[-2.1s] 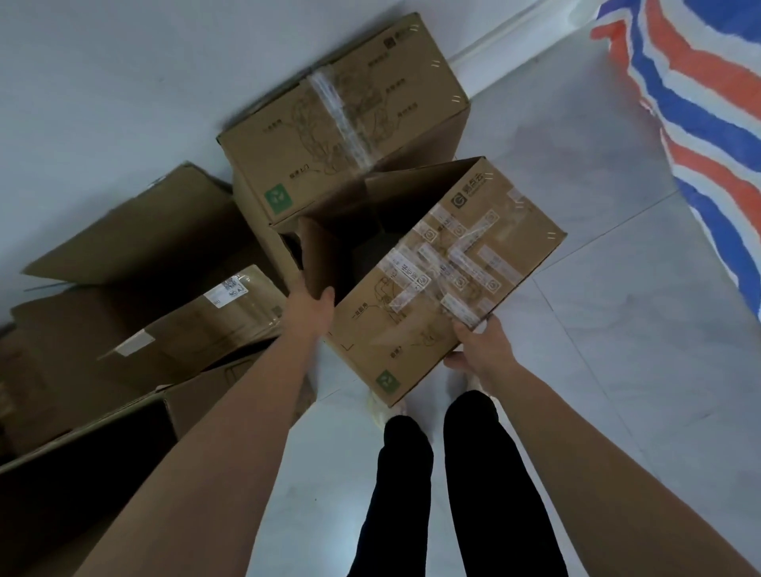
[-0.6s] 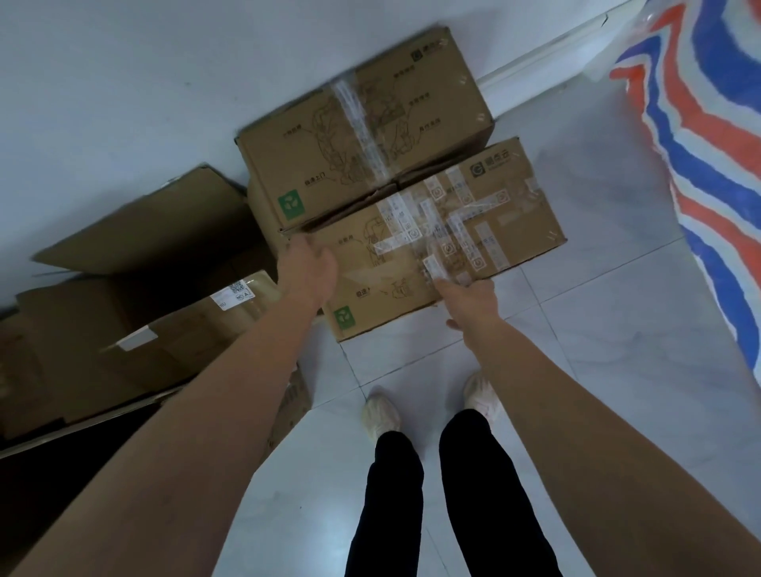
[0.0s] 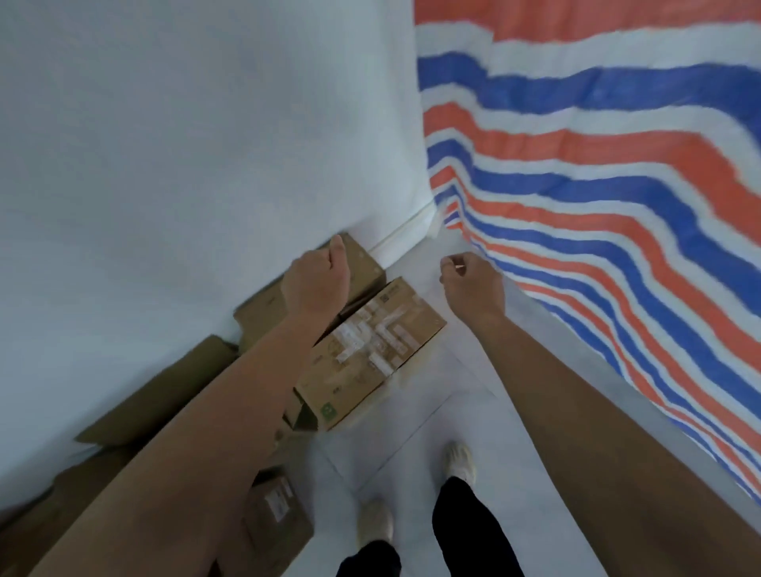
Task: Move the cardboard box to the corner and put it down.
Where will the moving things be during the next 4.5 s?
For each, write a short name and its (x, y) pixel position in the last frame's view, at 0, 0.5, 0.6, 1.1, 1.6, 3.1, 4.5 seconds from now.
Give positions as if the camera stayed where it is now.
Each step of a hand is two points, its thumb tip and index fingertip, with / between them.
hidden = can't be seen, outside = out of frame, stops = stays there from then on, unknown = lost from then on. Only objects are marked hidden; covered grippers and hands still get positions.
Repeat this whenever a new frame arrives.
left hand: (333, 237)/(336, 283) outside unknown
right hand: (445, 258)/(444, 263) outside unknown

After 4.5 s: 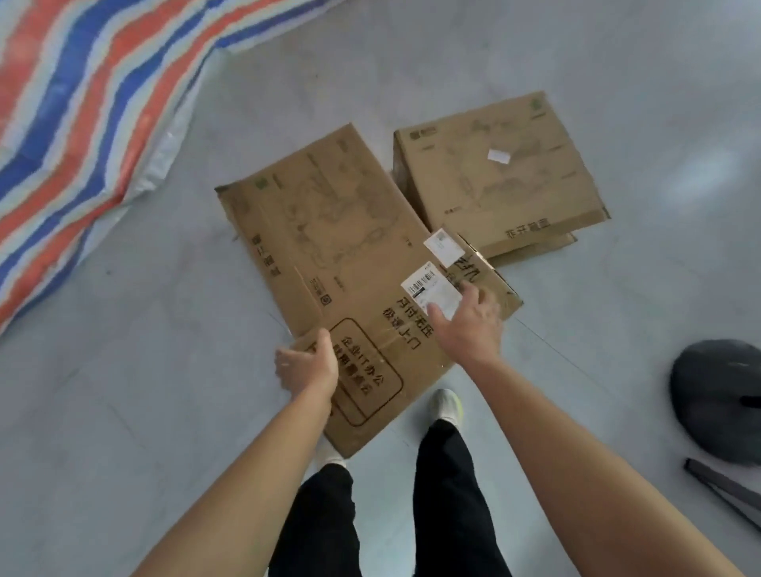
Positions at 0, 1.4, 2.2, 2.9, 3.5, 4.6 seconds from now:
tall cardboard box with white shipping labels: (402, 343) outside hidden hidden hidden hidden
right hand: (433, 302)/(467, 283) outside unknown

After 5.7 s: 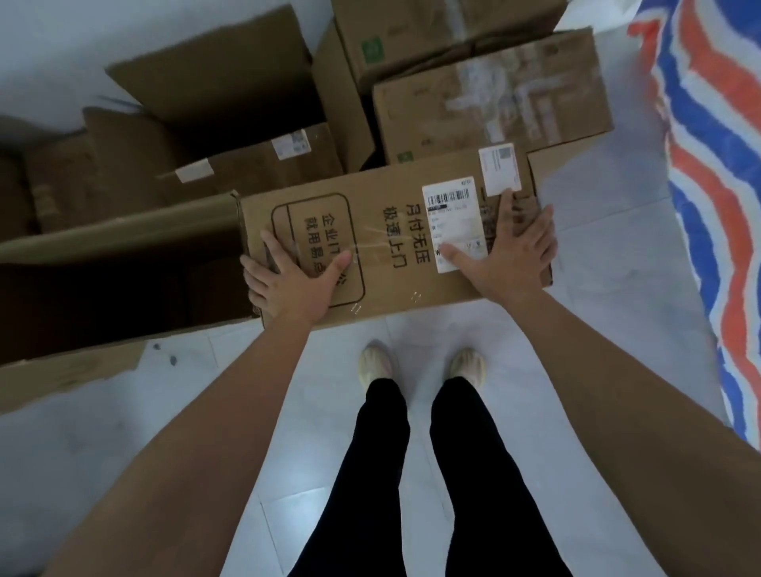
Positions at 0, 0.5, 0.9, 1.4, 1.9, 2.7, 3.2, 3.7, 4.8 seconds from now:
left hand: (346, 254)/(261, 234) (336, 212)/(341, 241) unknown
right hand: (442, 243)/(513, 190) (476, 214)/(521, 181) unknown

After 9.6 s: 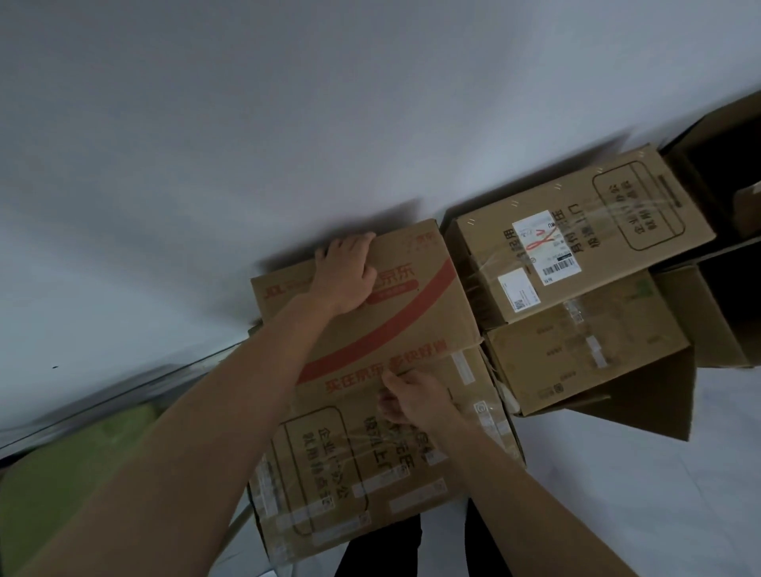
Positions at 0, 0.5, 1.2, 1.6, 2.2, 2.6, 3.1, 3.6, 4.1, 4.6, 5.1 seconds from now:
small cardboard box with red stripe: (366, 309) (384, 301) stops
left hand: (370, 262)/(371, 229) (374, 298)/(363, 307) unknown
right hand: (383, 373)/(385, 402) (419, 376)/(423, 367) unknown

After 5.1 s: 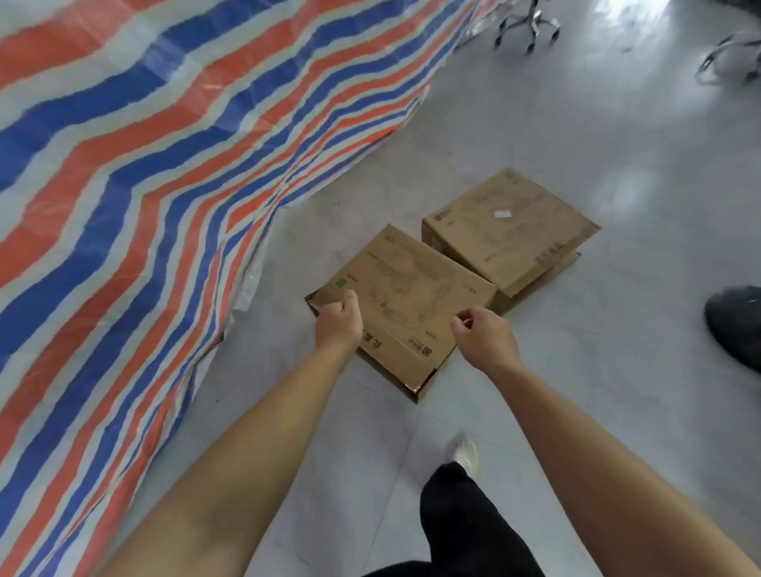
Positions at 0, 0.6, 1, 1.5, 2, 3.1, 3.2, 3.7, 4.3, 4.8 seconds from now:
wide open cardboard box with loose tape: (402, 306) (402, 306) (397, 333) (365, 295) (265, 347) hidden hidden hidden hidden hidden
left hand: (347, 290)/(362, 324) (377, 320)/(370, 330) (381, 340)/(367, 358) (376, 288)/(371, 300) (287, 334)/(282, 346) unknown
right hand: (456, 316)/(457, 323) (423, 337)/(433, 333) (408, 388)/(426, 367) (395, 342)/(419, 333) (364, 319)/(364, 273) unknown

